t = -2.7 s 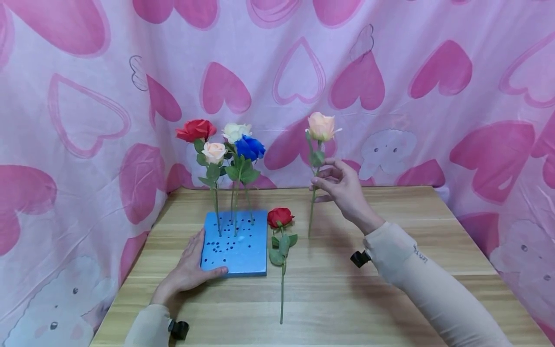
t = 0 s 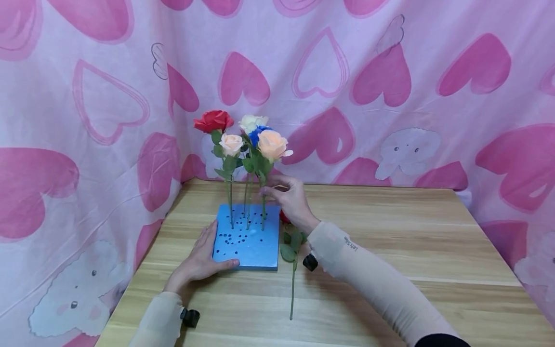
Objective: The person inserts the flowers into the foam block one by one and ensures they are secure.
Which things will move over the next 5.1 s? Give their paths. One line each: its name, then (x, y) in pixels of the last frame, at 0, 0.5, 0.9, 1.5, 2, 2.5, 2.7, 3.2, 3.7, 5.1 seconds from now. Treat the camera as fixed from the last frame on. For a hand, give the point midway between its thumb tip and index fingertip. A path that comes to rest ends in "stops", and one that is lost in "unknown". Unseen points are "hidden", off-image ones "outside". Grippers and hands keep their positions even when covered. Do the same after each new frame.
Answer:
large peach rose: (266, 176) (269, 177) (270, 179) (272, 179) (278, 181) stops
right hand: (262, 185) (265, 183) (265, 187) (268, 188) (275, 184) (285, 186) (288, 186) (304, 185) (315, 185) (299, 238)

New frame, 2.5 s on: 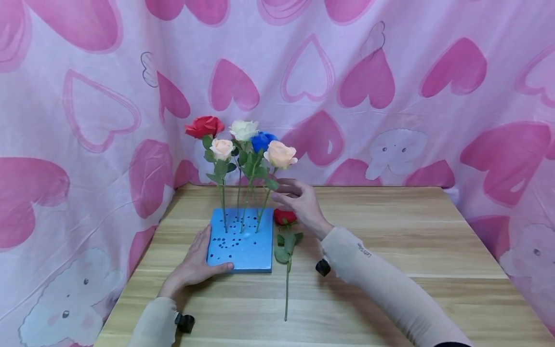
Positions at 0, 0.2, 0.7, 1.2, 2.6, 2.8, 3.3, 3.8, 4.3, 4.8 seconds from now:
right hand: (276, 188) (279, 187) (294, 186) (305, 186) (291, 239) (290, 241) (287, 243) (284, 241) (284, 241) (291, 236)

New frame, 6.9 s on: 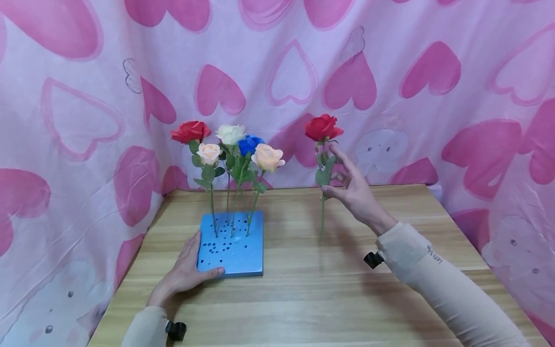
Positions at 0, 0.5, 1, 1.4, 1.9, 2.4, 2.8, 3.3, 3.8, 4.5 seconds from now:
red rose: (323, 173) (294, 177) (266, 183) (248, 186) (221, 198) (212, 198) (209, 196) (206, 202) (207, 203) (211, 205)
right hand: (327, 167) (297, 176) (267, 183) (245, 187) (218, 198) (210, 197) (209, 195) (206, 200) (211, 205) (222, 208)

